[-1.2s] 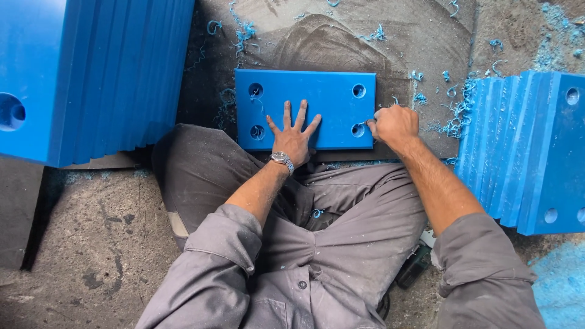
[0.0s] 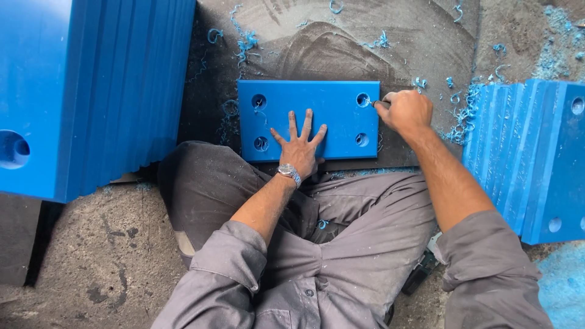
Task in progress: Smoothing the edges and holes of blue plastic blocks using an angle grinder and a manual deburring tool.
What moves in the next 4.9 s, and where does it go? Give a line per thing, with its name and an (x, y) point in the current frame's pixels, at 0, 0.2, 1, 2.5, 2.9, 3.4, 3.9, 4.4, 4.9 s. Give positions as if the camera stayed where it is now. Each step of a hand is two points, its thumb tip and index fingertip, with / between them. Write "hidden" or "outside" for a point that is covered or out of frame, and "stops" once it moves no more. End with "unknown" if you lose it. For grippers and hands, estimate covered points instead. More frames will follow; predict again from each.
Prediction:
blue plastic block with four holes: (309, 120) (309, 120) (309, 120) (350, 135) (365, 140) (340, 157) (114, 249) outside outside
manual deburring tool: (385, 104) (373, 91) hidden hidden (468, 171) (442, 190) (280, 176) (221, 150) (277, 166)
left hand: (320, 164)/(326, 128) (321, 162)/(326, 127) (316, 157)/(324, 124) (286, 126)/(279, 134) (289, 127)/(288, 133) (264, 184)/(262, 178) outside/(72, 316) (66, 262)/(11, 246) (116, 179)/(37, 182)
right hand: (374, 106)/(385, 102) (365, 94)/(378, 92) (361, 96)/(368, 87) (415, 153)/(427, 167) (450, 162)/(447, 166) (429, 179)/(430, 169) (258, 174)/(259, 162) (200, 128)/(193, 107) (262, 155)/(257, 148)

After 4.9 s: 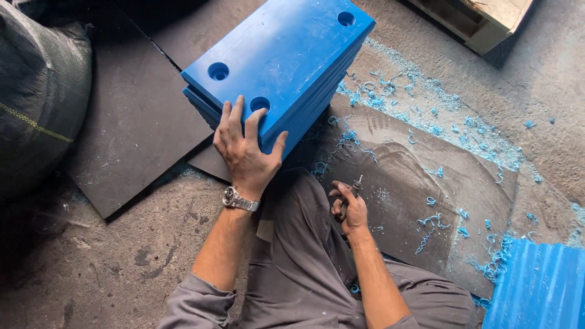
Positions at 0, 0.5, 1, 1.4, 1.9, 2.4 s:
blue plastic block with four holes: (279, 53) (284, 59) (278, 53) (290, 62) hidden hidden
manual deburring tool: (348, 198) (378, 231) (389, 225) (365, 225) (378, 232) (378, 232)
left hand: (280, 132)/(256, 107) (280, 131)/(262, 115) (278, 119)/(260, 104) (299, 140)/(288, 125) (386, 228)/(385, 218) (372, 236)/(367, 227)
right hand: (341, 185)/(334, 182) (371, 218)/(366, 218) (380, 223)/(387, 223) (365, 228)/(366, 217) (396, 238)/(412, 227) outside

